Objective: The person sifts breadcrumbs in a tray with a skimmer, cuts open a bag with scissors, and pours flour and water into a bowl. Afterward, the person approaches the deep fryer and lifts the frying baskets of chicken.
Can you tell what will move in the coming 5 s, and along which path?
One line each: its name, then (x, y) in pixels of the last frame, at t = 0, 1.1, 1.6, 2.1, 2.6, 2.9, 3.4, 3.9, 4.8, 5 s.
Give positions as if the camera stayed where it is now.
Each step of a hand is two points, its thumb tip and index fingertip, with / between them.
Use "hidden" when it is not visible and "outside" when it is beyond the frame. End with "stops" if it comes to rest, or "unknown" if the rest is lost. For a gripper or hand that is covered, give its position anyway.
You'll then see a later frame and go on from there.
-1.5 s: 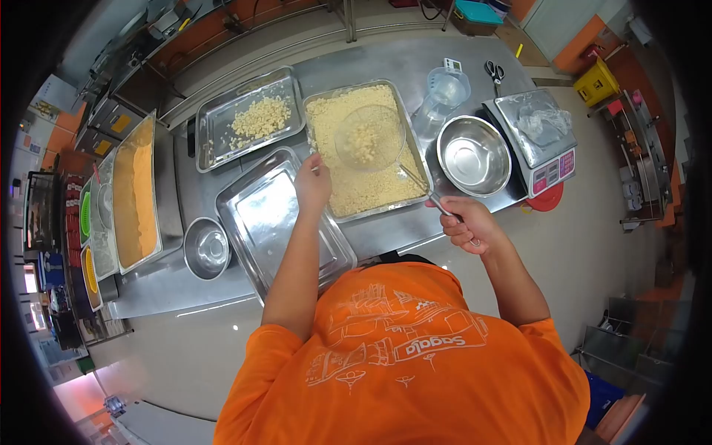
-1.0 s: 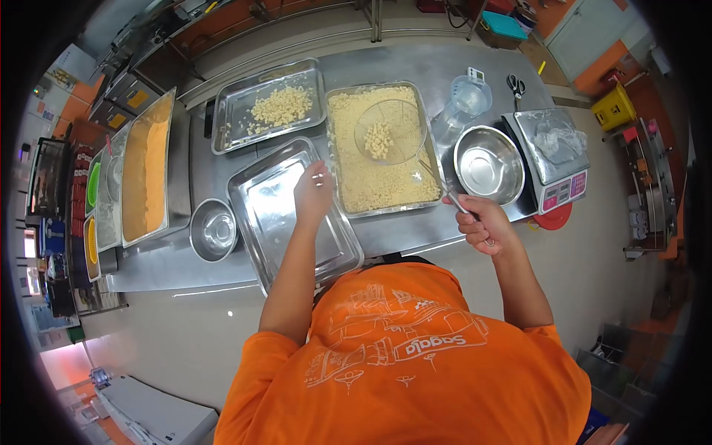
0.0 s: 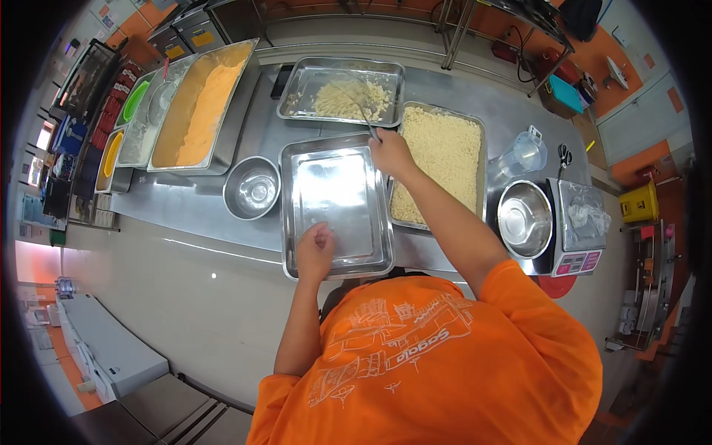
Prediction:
wire mesh skimmer: (356, 98) (480, 185) (455, 194) (428, 190) (425, 189) (434, 186) (440, 193) (451, 189) (447, 190) (457, 184)
right hand: (373, 140)/(377, 140) (509, 276)/(515, 264) (468, 294)/(468, 290) (446, 281)/(443, 281) (447, 277)/(441, 280) (462, 273)/(451, 271) (460, 283)/(453, 283) (478, 275)/(465, 273) (493, 268)/(481, 267) (501, 265)/(489, 263)

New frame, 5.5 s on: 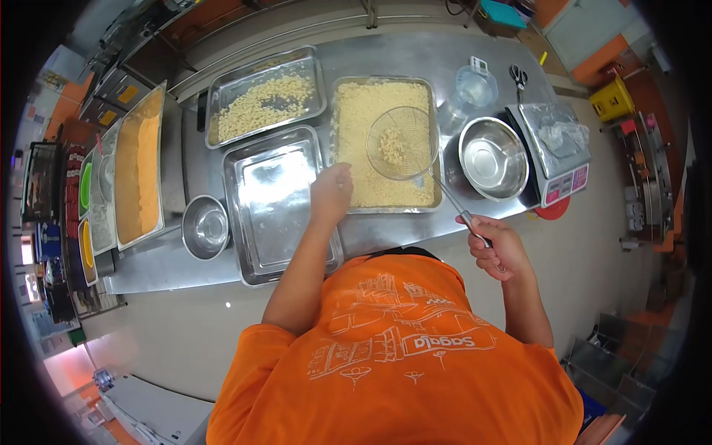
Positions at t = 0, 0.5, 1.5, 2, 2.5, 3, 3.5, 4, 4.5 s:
wire mesh skimmer: (403, 144) (289, 85) (380, 136) (386, 127) (371, 109) (379, 129) (390, 112) (391, 124) (379, 157)
left hand: (346, 176)/(345, 166) (341, 208)/(337, 194) (358, 220)/(359, 219) (357, 215)/(357, 214) (356, 217)/(355, 217) (354, 218)/(353, 218) (355, 217)/(355, 216) (355, 221)/(357, 222) (344, 202)/(335, 190)
right hand: (476, 220)/(463, 221) (342, 137)/(344, 138) (455, 209)/(450, 186) (464, 205)/(457, 182) (441, 173)/(435, 154) (463, 194)/(457, 171) (462, 194)/(461, 173) (455, 213)/(457, 192) (461, 226)/(456, 204)

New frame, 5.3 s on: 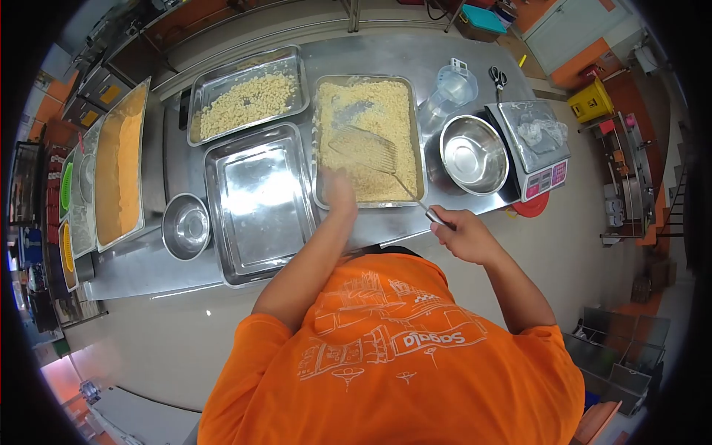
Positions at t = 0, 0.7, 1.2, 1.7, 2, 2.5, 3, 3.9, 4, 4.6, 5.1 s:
wire mesh skimmer: (364, 150) (382, 119) (355, 123) (383, 121) (381, 120) (374, 129) (370, 134) (377, 110) (369, 127) (280, 72) (248, 101)
left hand: (343, 168)/(328, 162) (347, 136)/(331, 136) (337, 132)/(323, 131) (345, 120)/(338, 110) (328, 136)/(321, 129) (326, 148)/(322, 144) (327, 148)/(320, 142) (330, 147)/(325, 141) (328, 150)/(322, 143) (342, 188)/(328, 174) (316, 365)/(306, 366)
right hand: (434, 227)/(430, 218) (445, 188)/(433, 196) (417, 195)/(414, 206) (444, 194)/(431, 198) (447, 191)/(435, 196) (457, 184)/(444, 192) (458, 179)/(445, 188) (459, 174)/(444, 181) (459, 174)/(444, 182) (337, 121)/(340, 122) (311, 143)/(306, 116)

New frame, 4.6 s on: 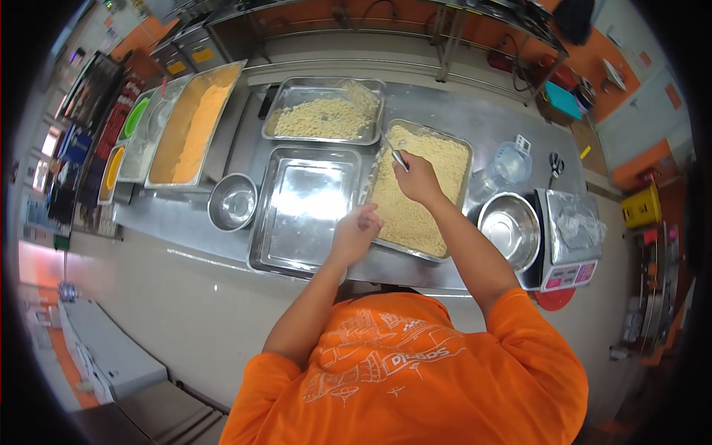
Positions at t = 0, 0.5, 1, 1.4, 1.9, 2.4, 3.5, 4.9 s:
wire mesh skimmer: (362, 102) (327, 118) (334, 116) (334, 116) hidden hidden hidden hidden
left hand: (380, 223)/(373, 207) (293, 369)/(283, 366) (302, 418)/(300, 420) (228, 393)/(226, 392) (173, 364)/(177, 367) (131, 327)/(132, 327) (111, 180)/(113, 180) (136, 83)/(138, 85)
right hand: (396, 164)/(398, 166) (368, 176)/(371, 151) (241, 328)/(230, 320) (197, 322)/(193, 318) (106, 284)/(106, 284) (91, 249)/(93, 248) (159, 142)/(161, 142) (158, 40)/(161, 37)

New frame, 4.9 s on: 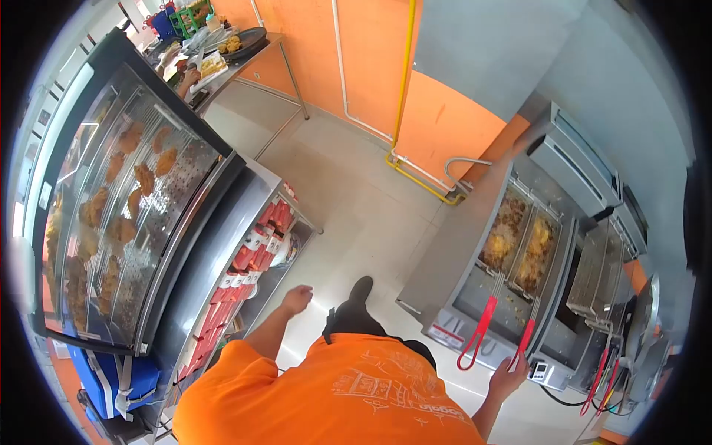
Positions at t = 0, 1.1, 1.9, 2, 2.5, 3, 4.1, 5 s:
left hand: (311, 297)/(311, 294) (319, 185)/(316, 163) (296, 315)/(289, 310) (301, 303)/(293, 295) (274, 134)/(244, 107) (312, 297)/(306, 290) (307, 296)/(306, 298) (314, 292)/(312, 297)
right hand: (511, 359)/(521, 354) (508, 356)/(514, 354) (504, 357)/(515, 352) (505, 358)/(516, 352) (508, 357)/(518, 354) (507, 357)/(517, 354) (505, 355)/(506, 359) (504, 347)/(527, 340)

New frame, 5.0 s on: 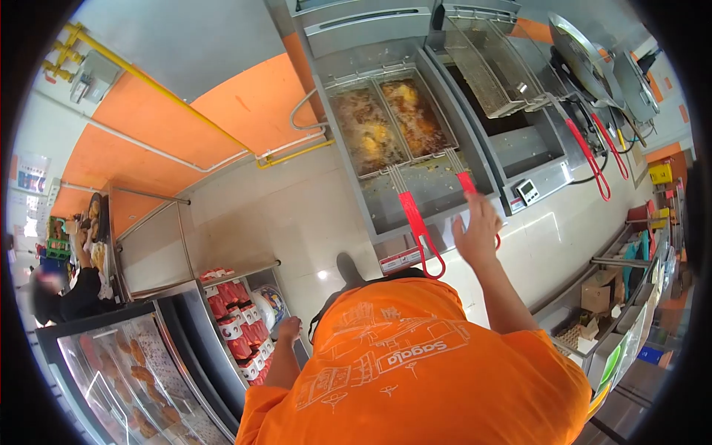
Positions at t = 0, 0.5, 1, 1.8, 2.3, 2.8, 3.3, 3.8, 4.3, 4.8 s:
left hand: (298, 320)/(302, 322) (300, 319)/(298, 316) (316, 361)/(309, 358) (302, 359)/(299, 354) (254, 312)/(258, 314) (274, 301)/(276, 306) (260, 303)/(260, 306) (251, 297)/(252, 300) (277, 306)/(279, 310) (329, 316)/(330, 317)
right hand: (456, 222)/(470, 195) (413, 236)/(414, 237) (361, 207)/(364, 188) (280, 200)/(285, 195) (218, 164)/(223, 164) (234, 167)/(238, 165) (222, 160)/(230, 162) (231, 157)/(238, 157) (230, 168)/(236, 166) (215, 216)/(220, 212)

